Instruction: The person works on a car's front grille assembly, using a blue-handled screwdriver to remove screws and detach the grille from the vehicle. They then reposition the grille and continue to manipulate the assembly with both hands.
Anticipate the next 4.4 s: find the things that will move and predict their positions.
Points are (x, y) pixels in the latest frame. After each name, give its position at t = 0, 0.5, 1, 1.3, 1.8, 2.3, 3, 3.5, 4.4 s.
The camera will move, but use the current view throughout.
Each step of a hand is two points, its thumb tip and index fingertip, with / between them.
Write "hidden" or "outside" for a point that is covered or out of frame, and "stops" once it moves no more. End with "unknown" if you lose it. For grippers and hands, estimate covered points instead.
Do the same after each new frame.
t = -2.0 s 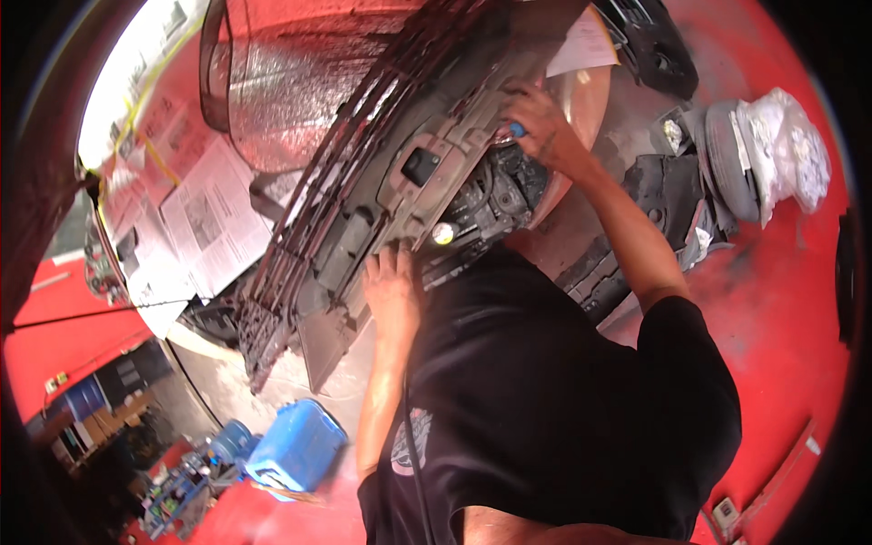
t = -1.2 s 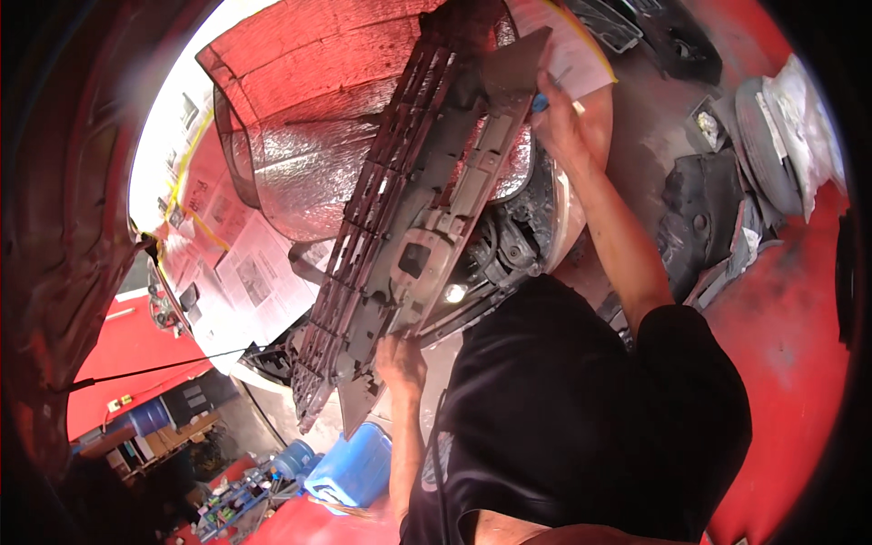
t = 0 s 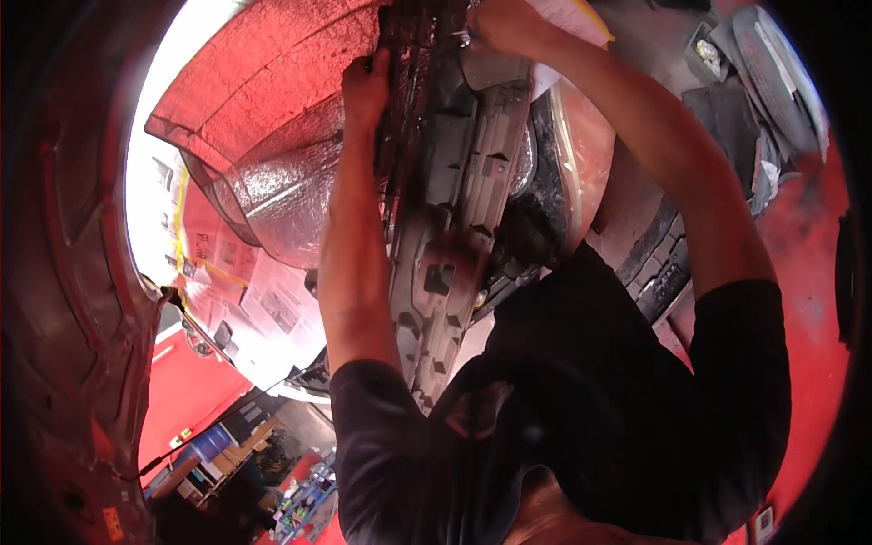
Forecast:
car front grille assembly: (416, 245) (408, 255) (417, 257) (421, 254) (415, 248) (415, 249) (417, 267) (416, 274) (392, 282)
short blue-handled screwdriver: (466, 35) (459, 39) (459, 39) (459, 40) (560, 15) (550, 29) (534, 99) (526, 112) (491, 171)
left hand: (385, 52)/(375, 61) (476, 139)/(446, 118) (467, 136)/(448, 116) (468, 138)/(444, 113) (466, 151)/(445, 125) (464, 153)/(448, 131) (464, 164)/(438, 138) (424, 245)/(412, 227) (441, 347)/(420, 314)
right hand: (482, 41)/(495, 35) (470, 46)/(480, 36) (475, 45)/(484, 37) (475, 44)/(485, 36) (532, 21)/(536, 18) (533, 39)/(527, 42) (507, 111)/(507, 77) (506, 122)/(504, 92) (462, 191)/(469, 156)

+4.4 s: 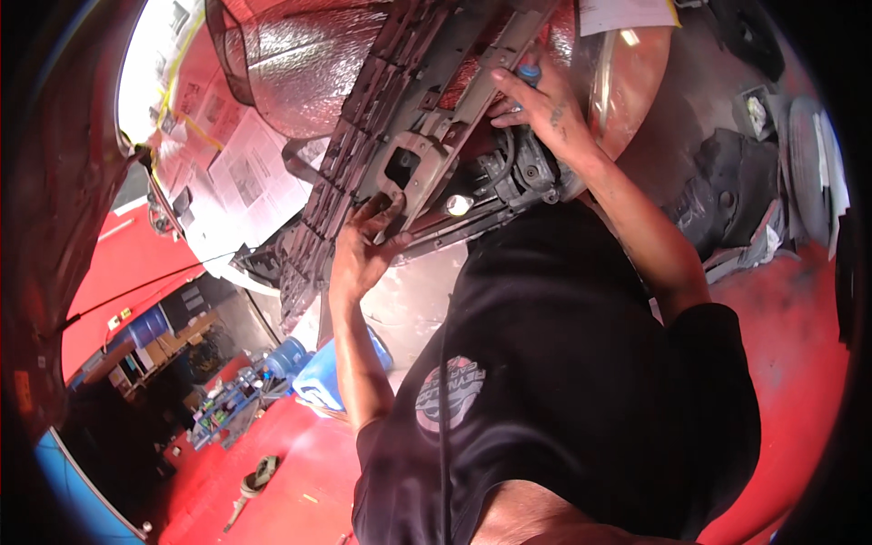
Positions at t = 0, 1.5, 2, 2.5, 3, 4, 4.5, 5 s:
car front grille assembly: (381, 150) (343, 141) (340, 126) (339, 121) (342, 128) (432, 96) (444, 105) (406, 136)
short blue-handled screwdriver: (527, 72) (431, 29) (448, 73) (376, 107) (409, 109) (543, 109) (570, 102) (563, 112)
left hand: (409, 241)/(397, 198) (230, 220)/(242, 240) (240, 190)/(251, 203) (247, 174)/(258, 184) (246, 198)/(253, 215) (405, 235)/(391, 226) (306, 300)/(321, 295) (314, 260)/(340, 250)
right hand: (493, 75)/(507, 54) (397, 32)/(386, 36) (425, 86)/(431, 63) (369, 131)/(386, 84) (387, 124)/(390, 118) (523, 94)/(511, 87) (552, 85)/(538, 78) (532, 111)/(536, 95)

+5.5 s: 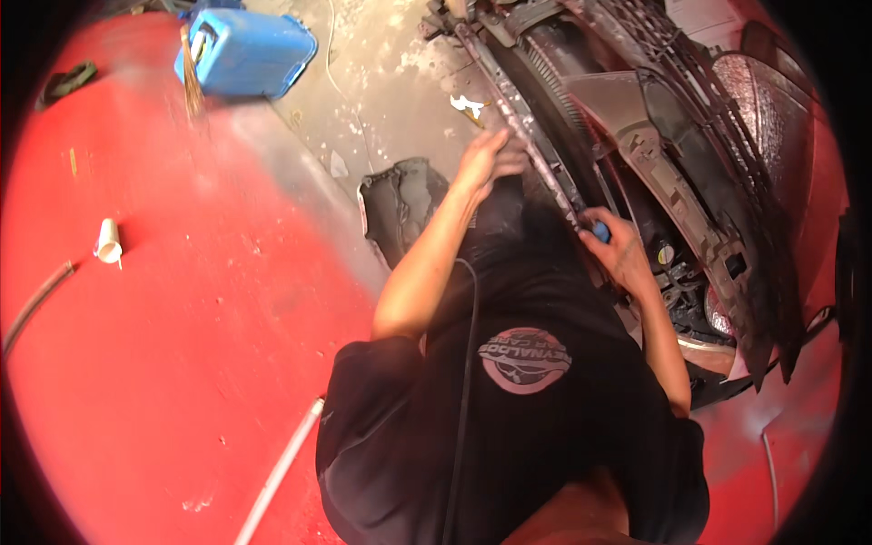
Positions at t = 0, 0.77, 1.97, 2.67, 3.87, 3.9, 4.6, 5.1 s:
car front grille assembly: (715, 204) (715, 204) (715, 204) (708, 201) (711, 225) (712, 224) (710, 211) (712, 216)
short blue-handled screwdriver: (598, 230) (485, 127) (652, 130) stops
long black-handled screwdriver: hidden hidden hidden (735, 200) (689, 269) (688, 272) (695, 284) (714, 287)
left hand: (503, 131)/(515, 134) (474, 110)/(499, 111) (589, 41)/(578, 55) (613, 90)/(613, 62) (616, 78)/(620, 66) (616, 77)/(621, 66) (609, 64)/(611, 61) (616, 72)/(617, 66)
right hand: (587, 235)/(587, 217) (499, 156)/(506, 124) (824, 236)/(827, 225) (717, 210)/(721, 188) (685, 331)/(699, 300) (682, 331)/(697, 300) (678, 344)/(702, 310) (695, 345)/(715, 310)

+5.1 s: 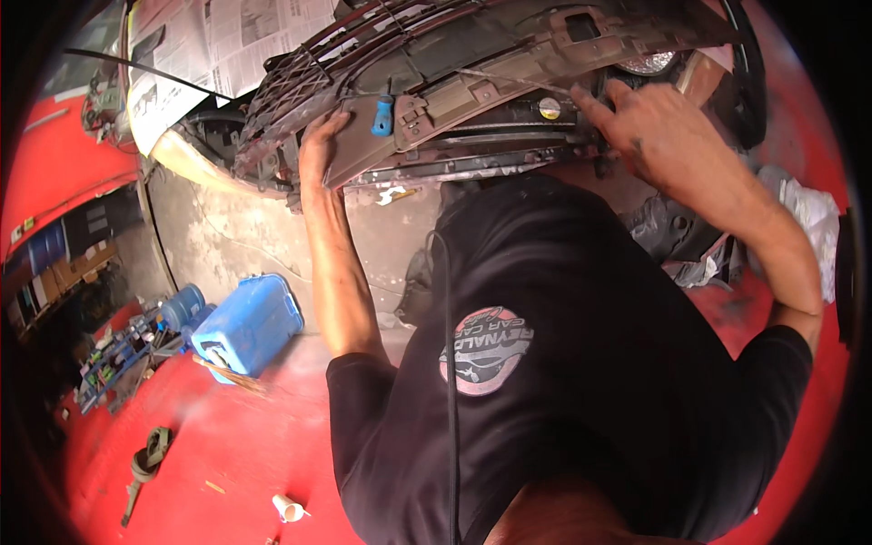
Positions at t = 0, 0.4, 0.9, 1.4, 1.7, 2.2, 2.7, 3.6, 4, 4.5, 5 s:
car front grille assembly: (529, 30) (519, 24) (515, 18) (465, 23) (459, 27) (476, 26) (476, 29) (515, 30) (493, 32) (473, 41) (482, 37)
long black-handled screwdriver: (552, 89) (571, 44) (560, 100) (543, 105) (538, 113) (541, 123) (538, 110) (478, 111) (442, 122) (434, 135) (419, 149)
left hand: (345, 111)/(347, 99) (351, 117)/(353, 99) (358, 126)/(355, 96) (358, 134)/(358, 114) (361, 139)/(362, 122) (369, 149)/(368, 129) (362, 123)/(367, 123) (352, 107)/(358, 101) (375, 101)/(378, 93) (381, 97)/(374, 88) (383, 85)/(380, 77)
right hand: (618, 135)/(581, 94) (624, 76)/(615, 72) (642, 153)/(595, 103) (625, 162)/(578, 113) (629, 186)/(566, 111) (597, 189)/(566, 132) (607, 161)/(573, 114) (558, 148)/(509, 109) (504, 167)/(490, 139) (483, 185)/(465, 146) (457, 186)/(437, 147)

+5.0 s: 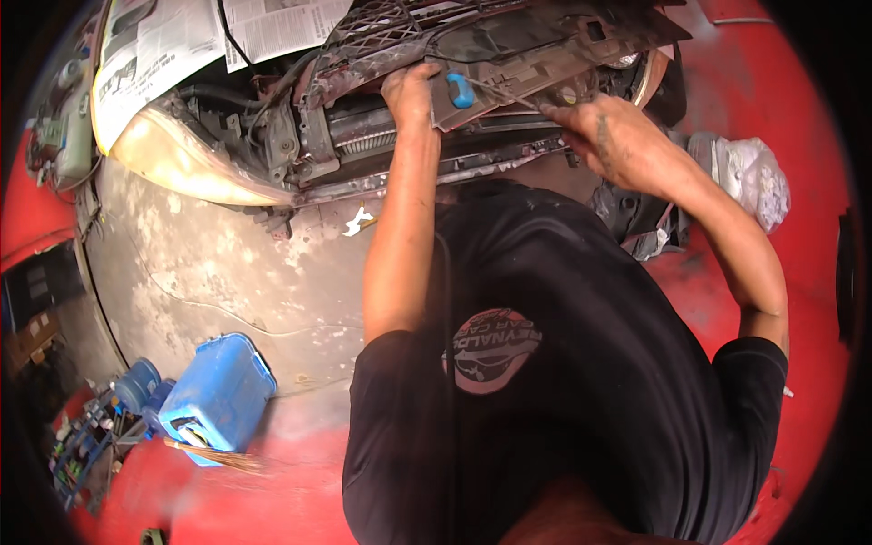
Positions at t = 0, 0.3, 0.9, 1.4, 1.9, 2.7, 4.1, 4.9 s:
car front grille assembly: (548, 27) (555, 24) (564, 35) (564, 35) (555, 35) (568, 25) (554, 23) (546, 34)
short blue-handled screwdriver: (459, 89) (459, 89) (465, 91) (361, 121) (406, 68) hidden hidden hidden
long black-handled screwdriver: (529, 105) (546, 97) (580, 100) (572, 99) (531, 98) (531, 116) (530, 95) (584, 123)
left hand: (432, 65)/(424, 58) (425, 87)/(427, 81) (446, 91)/(468, 69) (387, 126)/(378, 116) (429, 77)/(418, 60) (420, 80)/(403, 56) (411, 78)/(402, 74) (400, 69)/(404, 71)
right hand: (572, 135)/(547, 103) (592, 128)/(566, 100) (628, 135)/(609, 105) (616, 137)/(602, 103) (571, 137)/(556, 107) (560, 141)/(545, 124) (565, 140)/(547, 116) (606, 163)/(600, 138)

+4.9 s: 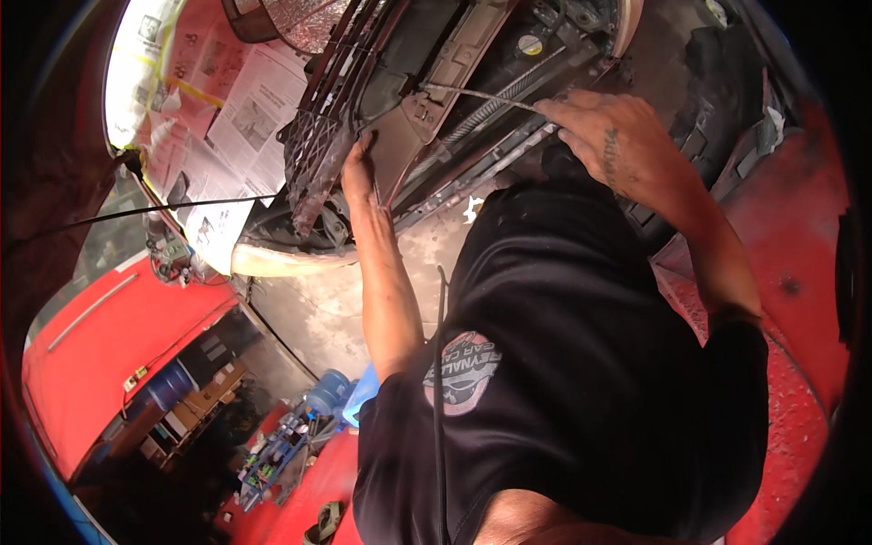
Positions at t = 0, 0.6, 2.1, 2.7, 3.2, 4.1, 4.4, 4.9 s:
car front grille assembly: (416, 41) (415, 33) outside outside outside outside outside outside
long black-handled screwdriver: (518, 105) (524, 34) outside outside outside outside stops
left hand: (369, 133)/(379, 124) (377, 133)/(382, 121) (401, 191)/(370, 180) (395, 183)/(364, 192) (448, 177)/(402, 190) (395, 170)/(350, 195) (401, 176)/(360, 196) (388, 177)/(352, 195)
right hand: (571, 133)/(549, 107) (501, 63)/(495, 40) outside outside outside outside stops

